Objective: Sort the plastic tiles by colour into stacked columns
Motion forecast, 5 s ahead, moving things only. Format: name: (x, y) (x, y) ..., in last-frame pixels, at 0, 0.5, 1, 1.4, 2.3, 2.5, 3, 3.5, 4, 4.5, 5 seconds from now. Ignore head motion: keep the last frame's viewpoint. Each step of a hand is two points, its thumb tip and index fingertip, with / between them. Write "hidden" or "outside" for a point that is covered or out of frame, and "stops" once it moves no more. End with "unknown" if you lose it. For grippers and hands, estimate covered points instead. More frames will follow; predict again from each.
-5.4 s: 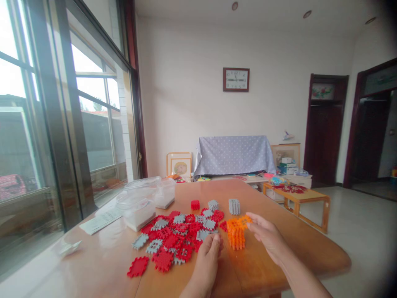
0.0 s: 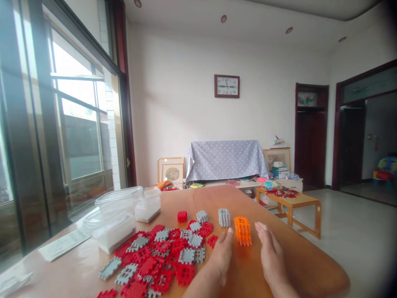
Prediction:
short stack of grey solid tiles: (202, 217) (202, 217) (202, 217) (202, 216) (202, 215) (206, 231) (212, 262) (215, 265) stops
left hand: (230, 232)/(228, 233) (182, 224)/(185, 222) (179, 225)/(182, 225) (178, 224)/(180, 227) (178, 224)/(180, 227) (180, 225)/(182, 229) (191, 235)/(192, 240) (214, 281)/(208, 254) (210, 276)/(208, 257) (208, 277)/(211, 256) (188, 240)/(190, 234)
right hand: (264, 230)/(258, 224) (223, 241)/(221, 239) (203, 225)/(205, 215) (196, 216)/(203, 204) (199, 217)/(202, 207) (202, 233)/(203, 220) (203, 262)/(209, 240) (220, 257)/(221, 260) (220, 258)/(223, 269) (224, 256)/(226, 271) (227, 255)/(224, 266)

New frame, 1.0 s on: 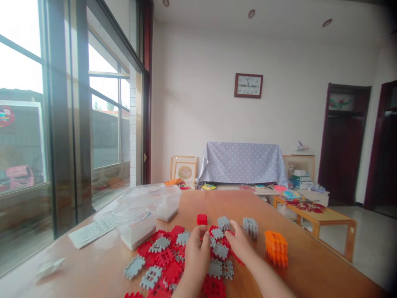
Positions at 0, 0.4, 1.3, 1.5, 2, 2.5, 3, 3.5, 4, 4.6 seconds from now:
short stack of grey solid tiles: (224, 223) (224, 222) (224, 220) (231, 240) (242, 278) (248, 283) (247, 287) stops
left hand: (209, 231)/(209, 231) (206, 229)/(207, 232) (206, 229)/(207, 233) (209, 231)/(209, 235) (221, 245)/(222, 250) outside/(243, 271) outside/(243, 274) outside/(246, 273) (218, 250)/(219, 243) (220, 260)/(221, 260)
right hand: (228, 232)/(229, 221) (218, 220)/(224, 208) (223, 223)/(224, 211) (229, 243)/(228, 227) (236, 278)/(239, 252) (257, 276)/(256, 279) (257, 278)/(261, 292) (263, 277)/(267, 296) (267, 276)/(261, 288) (265, 278)/(262, 293)

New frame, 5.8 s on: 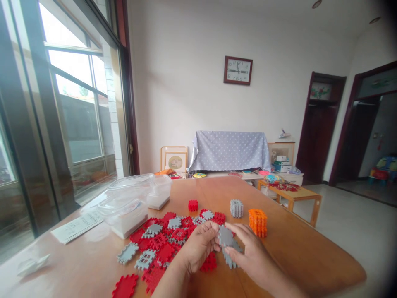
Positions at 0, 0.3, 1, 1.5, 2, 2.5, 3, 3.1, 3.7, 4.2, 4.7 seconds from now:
grey solid tile: (226, 237) (233, 242) (232, 250) stops
left hand: (218, 226)/(220, 232) (219, 228)/(219, 230) (217, 229)/(214, 225) (216, 230)/(213, 227) (219, 242)/(217, 236) (225, 255)/(222, 246) (222, 247)/(220, 242) (220, 242)/(218, 238) (234, 264)/(231, 241) (232, 263)/(232, 246) (202, 245)/(205, 236)
right hand: (231, 247)/(226, 224) (239, 251)/(231, 230) (241, 262)/(228, 239) (238, 260)/(228, 239) (241, 262)/(230, 237) (243, 247)/(239, 249) (247, 244)/(243, 245) (249, 243)/(245, 243) (250, 242)/(244, 246) (248, 245)/(245, 251) (251, 242)/(246, 248)

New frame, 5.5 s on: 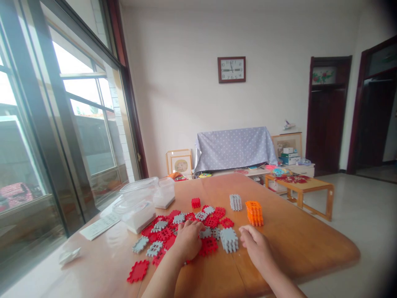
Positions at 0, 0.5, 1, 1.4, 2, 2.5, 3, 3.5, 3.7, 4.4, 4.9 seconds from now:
grey solid tile: (206, 233) (206, 233) (206, 233) (206, 233) (205, 233) (203, 215) (206, 217) (209, 221) (211, 221) (228, 232) (228, 234)
left hand: (195, 242)/(205, 234) (202, 241)/(205, 235) (207, 243)/(207, 248) (196, 219)/(198, 226) (202, 239)/(203, 238) (198, 216)/(197, 221) (198, 218)/(197, 221) (199, 220)/(200, 223) (200, 221)/(202, 224) (208, 227)/(210, 226) (210, 230)/(212, 232)
right hand: (242, 229)/(241, 237) (242, 230)/(240, 237) (241, 230)/(240, 237) (241, 231)/(239, 237) (241, 230)/(239, 237) (241, 230)/(239, 238) (244, 231)/(241, 231) (210, 228)/(209, 210) (213, 227)/(209, 211) (232, 238)/(223, 226) (235, 237)/(231, 226)

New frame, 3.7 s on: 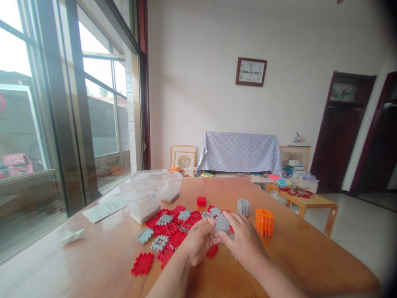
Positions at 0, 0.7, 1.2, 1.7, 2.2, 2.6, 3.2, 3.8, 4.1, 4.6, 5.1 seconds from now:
grey solid tile: (223, 223) (238, 237) (237, 239) (237, 239) (237, 239) (237, 239) (237, 239) (237, 239) (237, 239) hidden hidden
grey solid tile: (215, 211) (215, 211) (215, 211) (215, 211) (215, 211) (215, 211) (217, 209) (218, 205) (229, 212) (235, 236) (236, 238)
left hand: (215, 222)/(215, 225) (222, 229)/(222, 229) (224, 233)/(224, 235) (225, 235)/(225, 235) (213, 220)/(210, 220) (205, 202)/(202, 203) (216, 211)/(216, 206) (220, 209)/(220, 202) (230, 217)/(232, 211) (240, 243)/(243, 236) (243, 249)/(241, 234)
right hand: (226, 230)/(223, 212) (245, 244)/(235, 231) (248, 244)/(243, 231) (249, 246)/(242, 233) (255, 236)/(254, 246) (255, 236)/(251, 243) (256, 234)/(253, 243) stops

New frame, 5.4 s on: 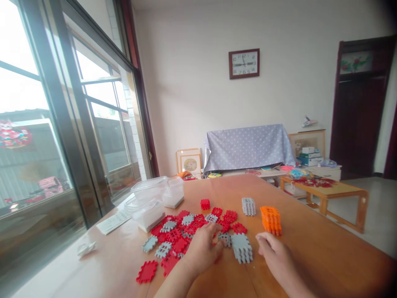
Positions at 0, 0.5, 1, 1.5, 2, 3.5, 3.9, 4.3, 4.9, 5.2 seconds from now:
grey solid tile: (169, 225) (182, 224) (197, 222) (213, 220) (239, 239) stops
grey solid tile: hidden hidden hidden (170, 225) (170, 225) hidden hidden hidden (203, 215) (215, 222)
left hand: (222, 243)/(223, 234) (183, 224)/(186, 215) (184, 224)/(188, 216) (209, 228)/(211, 219) (234, 250)/(239, 237) (183, 222)/(186, 218) (185, 226)/(190, 217) (187, 225)/(189, 216) (200, 225)/(203, 208) (213, 233)/(214, 216)

